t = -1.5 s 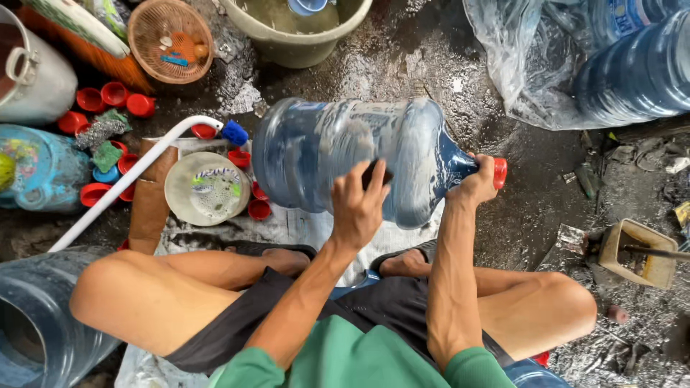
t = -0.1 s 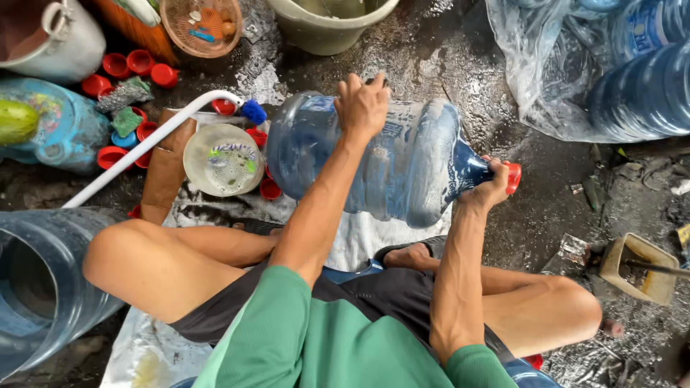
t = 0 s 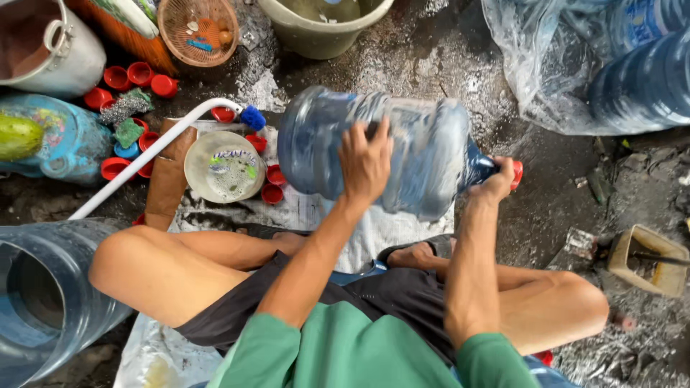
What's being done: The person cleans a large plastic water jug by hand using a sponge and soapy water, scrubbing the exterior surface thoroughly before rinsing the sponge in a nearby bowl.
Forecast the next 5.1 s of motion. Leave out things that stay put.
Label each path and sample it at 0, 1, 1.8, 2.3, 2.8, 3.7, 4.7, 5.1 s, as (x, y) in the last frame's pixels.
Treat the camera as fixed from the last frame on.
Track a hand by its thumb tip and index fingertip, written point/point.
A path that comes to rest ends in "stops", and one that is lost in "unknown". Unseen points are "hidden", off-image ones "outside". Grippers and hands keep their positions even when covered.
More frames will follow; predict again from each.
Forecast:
large blue water jug with red cap: (383, 153) (383, 147) (380, 145) (385, 142) (392, 142) (385, 140) (380, 144) (377, 144)
small dark scrubbing sponge: (374, 129) hidden (221, 169) (354, 139) hidden hidden hidden hidden
left hand: (391, 140)/(386, 117) (355, 66)/(356, 81) (243, 184)/(219, 173) (351, 142)/(354, 132) (412, 112)/(412, 89) (426, 117)/(429, 96) (441, 119)/(444, 103) (441, 116)/(437, 96)
right hand: (497, 157)/(497, 165) (437, 144)/(457, 135) (432, 145)/(458, 132) (439, 135)/(458, 126) (439, 139)/(460, 129) (447, 149)/(457, 134) (453, 144)/(455, 132) (452, 147)/(455, 130)

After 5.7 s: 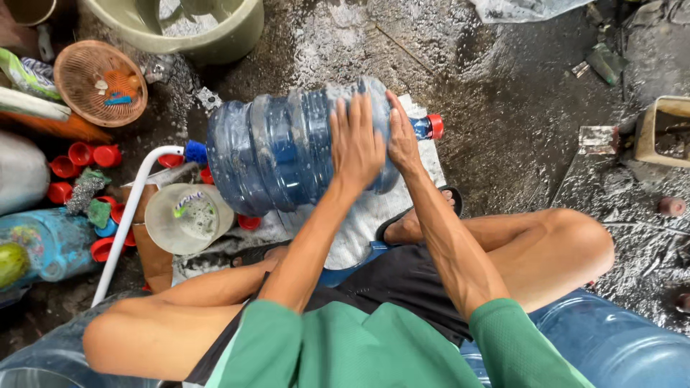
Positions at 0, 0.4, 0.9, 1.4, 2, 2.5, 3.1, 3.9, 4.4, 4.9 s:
large blue water jug with red cap: (308, 147) (309, 147) (311, 164) (312, 137) (309, 148) (312, 158) (313, 143) (322, 162) (314, 157) (311, 129)
small dark scrubbing sponge: hidden (349, 87) (349, 121) (349, 179) hidden hidden hidden hidden hidden (357, 111)
left hand: (378, 131)/(368, 96) (364, 92)/(344, 62) (363, 136)/(352, 95) (366, 194)/(371, 172) (327, 154)/(322, 116) (334, 191)/(329, 162) (332, 181)/(325, 152) (333, 112)/(318, 89) (334, 138)/(318, 109) (362, 115)/(362, 80)
right hand: (395, 108)/(387, 89) (399, 116)/(397, 102) (410, 129)/(404, 123) (415, 125)/(420, 150) (415, 137)/(421, 160) (413, 131)/(421, 152) (410, 117)/(408, 130) (419, 131)/(427, 151) stops

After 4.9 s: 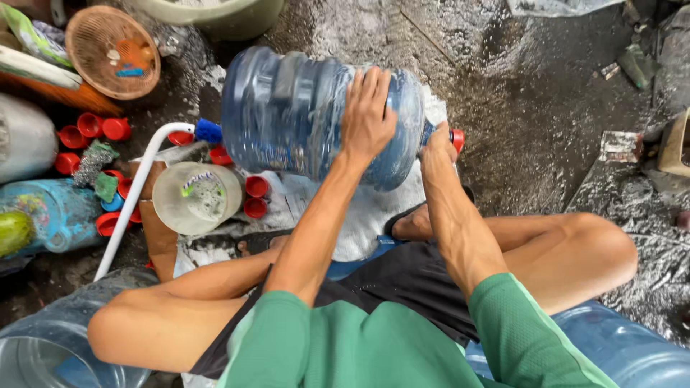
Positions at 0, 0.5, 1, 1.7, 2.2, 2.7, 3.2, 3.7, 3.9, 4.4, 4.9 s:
small dark scrubbing sponge: (379, 102) (377, 130) (374, 157) (210, 139) (244, 189) (212, 189) (308, 142) (284, 101) (288, 123) (289, 117) (339, 186)
left hand: (385, 107)/(389, 69) (349, 131)/(340, 103) (380, 173)/(395, 153) (228, 146)/(189, 123) (251, 192)/(229, 175) (228, 200)/(201, 188) (303, 153)/(309, 131) (282, 117)/(281, 99) (289, 132)/(299, 115) (286, 126)/(295, 106) (333, 199)/(344, 184)
right hand: (438, 123)/(446, 149) (437, 117)/(446, 145) (433, 116)/(444, 143) (390, 94)/(415, 76) (364, 51)/(365, 40) (329, 110)/(330, 88) (337, 116)/(333, 95) (337, 115)/(332, 94) (337, 117)/(328, 97) (323, 105)/(314, 85) (327, 106)/(316, 85)

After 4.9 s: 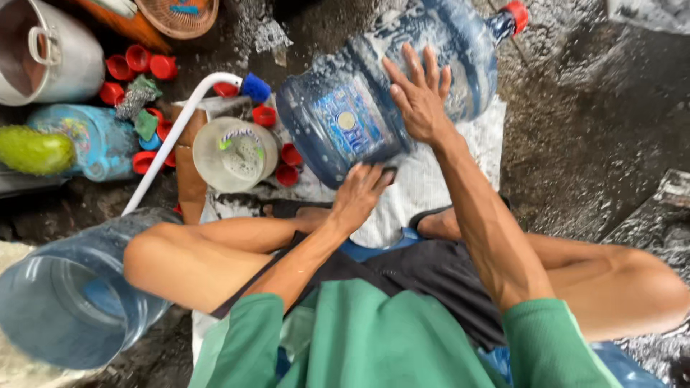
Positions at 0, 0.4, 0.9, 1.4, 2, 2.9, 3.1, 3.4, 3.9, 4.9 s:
large blue water jug with red cap: (388, 88) (386, 71) (388, 127) (389, 119) (387, 120) (390, 107) (387, 106) (387, 110) (387, 103) (389, 119)
small dark scrubbing sponge: (383, 175) (356, 141) (363, 136) (331, 92) (364, 56) (384, 125) (371, 74) (367, 71) (384, 121) (342, 100)
left hand: (373, 186)/(389, 174) (338, 138)/(361, 127) (367, 157)/(354, 125) (341, 120)/(338, 88) (375, 71)/(382, 47) (375, 136)/(400, 126) (352, 84)/(385, 76) (356, 84)/(376, 75) (393, 136)/(391, 117) (349, 110)/(348, 87)
right hand: (393, 89)/(385, 63) (389, 85)/(388, 53) (394, 113)/(395, 91) (366, 129)/(389, 90) (366, 140)/(399, 103) (389, 170)/(399, 80) (394, 170)/(400, 77) (399, 171)/(397, 83) (399, 74)/(399, 52) (404, 111)/(403, 84)

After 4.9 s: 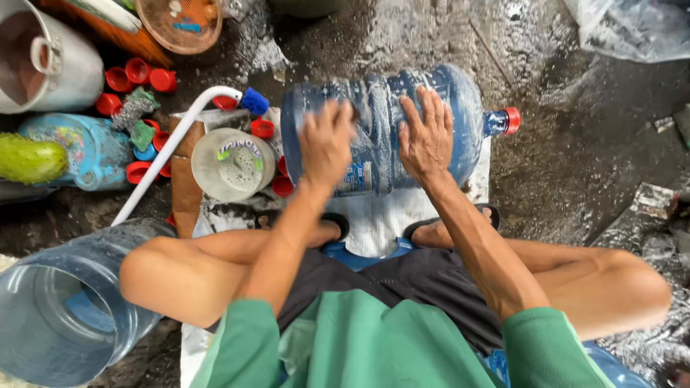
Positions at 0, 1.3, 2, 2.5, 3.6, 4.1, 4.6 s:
large blue water jug with red cap: (388, 131) (391, 142) (397, 150) (395, 147) (391, 159) stops
left hand: (351, 122)/(351, 101) (372, 78)/(365, 73) (377, 172)/(371, 141) (357, 157)/(358, 118) (403, 92)/(393, 88) (388, 133)/(373, 98) (374, 143)/(368, 117)
right hand: (402, 124)/(402, 99) (399, 143)/(394, 115) (400, 157)/(400, 127) (395, 161)/(397, 131) (376, 182)/(401, 144) (376, 179)/(402, 139) (372, 176)/(397, 135)

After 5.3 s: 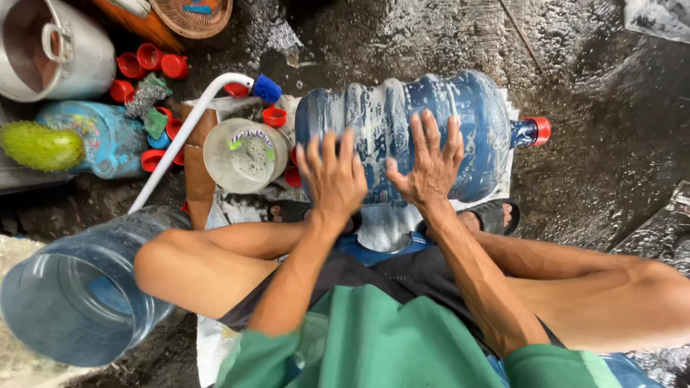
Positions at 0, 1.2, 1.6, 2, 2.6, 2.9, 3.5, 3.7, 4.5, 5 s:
large blue water jug with red cap: (408, 140) (408, 131) (406, 125) (404, 134) (406, 126) (402, 124) (406, 118) (407, 125) (426, 118) (427, 117)
small dark scrubbing sponge: hidden (345, 84) (361, 100) (381, 120) (356, 100) (343, 90) (316, 68) (325, 95) (320, 133) (252, 145)
left hand: (357, 159)/(350, 131) (359, 96)/(346, 58) (367, 124)/(361, 93) (393, 136)/(396, 102) (438, 78)/(432, 41) (448, 112)/(442, 75) (337, 96)/(326, 61) (334, 107)/(320, 65) (325, 135)/(317, 129) (266, 154)/(246, 142)
right hand: (389, 158)/(414, 116) (400, 123)/(408, 95) (408, 107)/(406, 85) (414, 117)/(407, 95) (476, 92)/(500, 69) (473, 90)/(497, 66) (477, 89)/(500, 67) (470, 90)/(505, 74) (479, 73)/(506, 43) (385, 125)/(400, 93)

